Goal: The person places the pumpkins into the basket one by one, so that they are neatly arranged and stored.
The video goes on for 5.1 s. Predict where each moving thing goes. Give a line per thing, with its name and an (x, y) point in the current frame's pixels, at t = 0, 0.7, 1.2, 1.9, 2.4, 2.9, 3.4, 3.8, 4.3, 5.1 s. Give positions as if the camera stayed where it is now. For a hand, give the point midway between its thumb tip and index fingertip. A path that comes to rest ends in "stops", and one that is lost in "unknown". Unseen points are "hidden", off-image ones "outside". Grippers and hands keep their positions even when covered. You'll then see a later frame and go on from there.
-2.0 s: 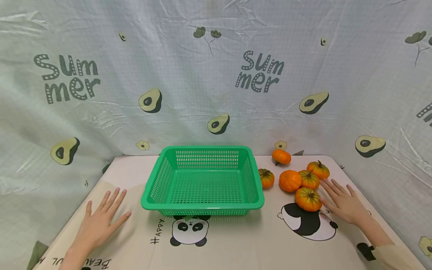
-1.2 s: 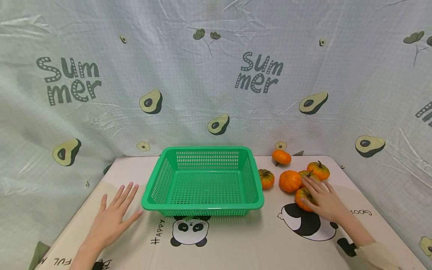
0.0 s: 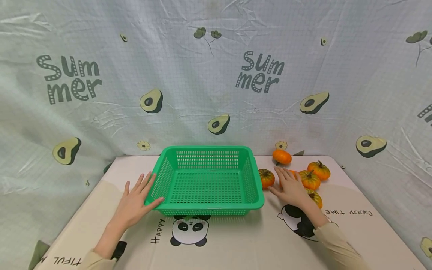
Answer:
small orange-green pumpkin: (265, 178) (265, 178) (265, 178) (266, 177) (268, 174) (269, 163) (261, 161) (251, 162) (241, 163) (235, 169)
right hand: (269, 178) (262, 176) (261, 176) (261, 175) (264, 172) (266, 163) (256, 159) (245, 161) (234, 162) (229, 169)

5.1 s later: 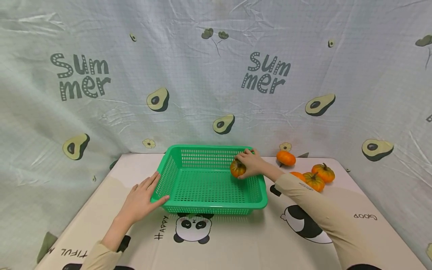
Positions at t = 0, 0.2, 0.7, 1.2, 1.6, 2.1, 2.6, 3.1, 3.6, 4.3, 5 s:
right hand: (233, 168) (232, 170) (232, 171) (232, 172) (233, 168) (245, 166) (258, 173) (277, 180) (301, 191) (310, 196) (306, 198)

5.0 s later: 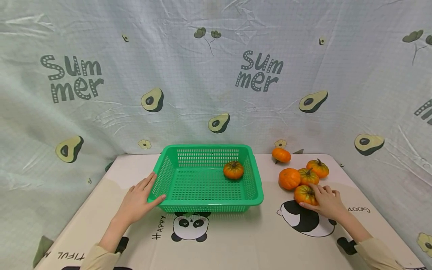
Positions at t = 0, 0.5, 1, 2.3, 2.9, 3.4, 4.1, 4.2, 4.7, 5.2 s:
small orange-green pumpkin: (306, 196) (306, 196) (306, 195) (289, 181) (278, 175) (265, 172) (248, 171) (246, 172) (239, 176) (235, 180)
right hand: (301, 194) (300, 194) (300, 192) (283, 180) (272, 173) (258, 171) (240, 171) (237, 171) (230, 176) (228, 179)

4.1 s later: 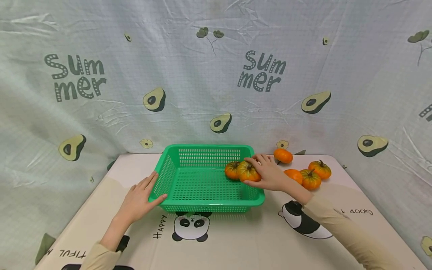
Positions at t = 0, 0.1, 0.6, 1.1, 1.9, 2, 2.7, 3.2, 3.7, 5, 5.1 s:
small orange-green pumpkin: (249, 172) (247, 172) (240, 176) (236, 180) (236, 186) stops
right hand: (241, 171) (239, 172) (232, 176) (229, 179) (229, 185) (229, 185) (229, 188) (230, 188) (233, 179) (284, 173) (289, 172)

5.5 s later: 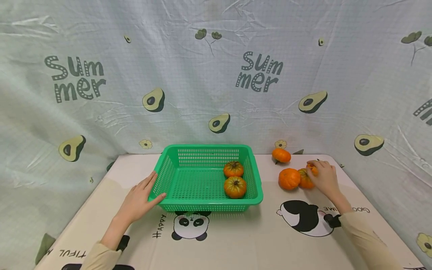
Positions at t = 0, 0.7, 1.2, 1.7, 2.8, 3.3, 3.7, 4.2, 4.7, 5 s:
small orange-green pumpkin: (317, 170) (317, 170) (317, 170) (317, 168) (319, 168) (321, 167) (323, 165) (314, 162) (306, 162) (298, 162)
right hand: (305, 166) (317, 162) (315, 162) (314, 165) (315, 165) (317, 164) (318, 163) (310, 159) (302, 159) (293, 160)

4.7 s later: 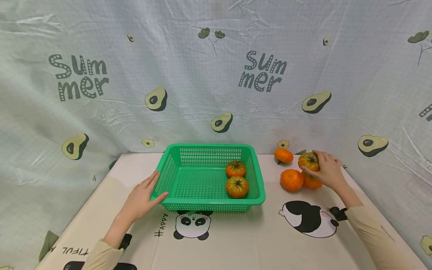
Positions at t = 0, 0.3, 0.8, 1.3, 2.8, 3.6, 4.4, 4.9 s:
small orange-green pumpkin: (309, 163) (301, 163) (276, 158) (250, 150) (210, 155) (213, 164) (214, 169) (215, 169)
right hand: (305, 159) (296, 160) (269, 155) (243, 148) (205, 152) (206, 162) (209, 167) (208, 159)

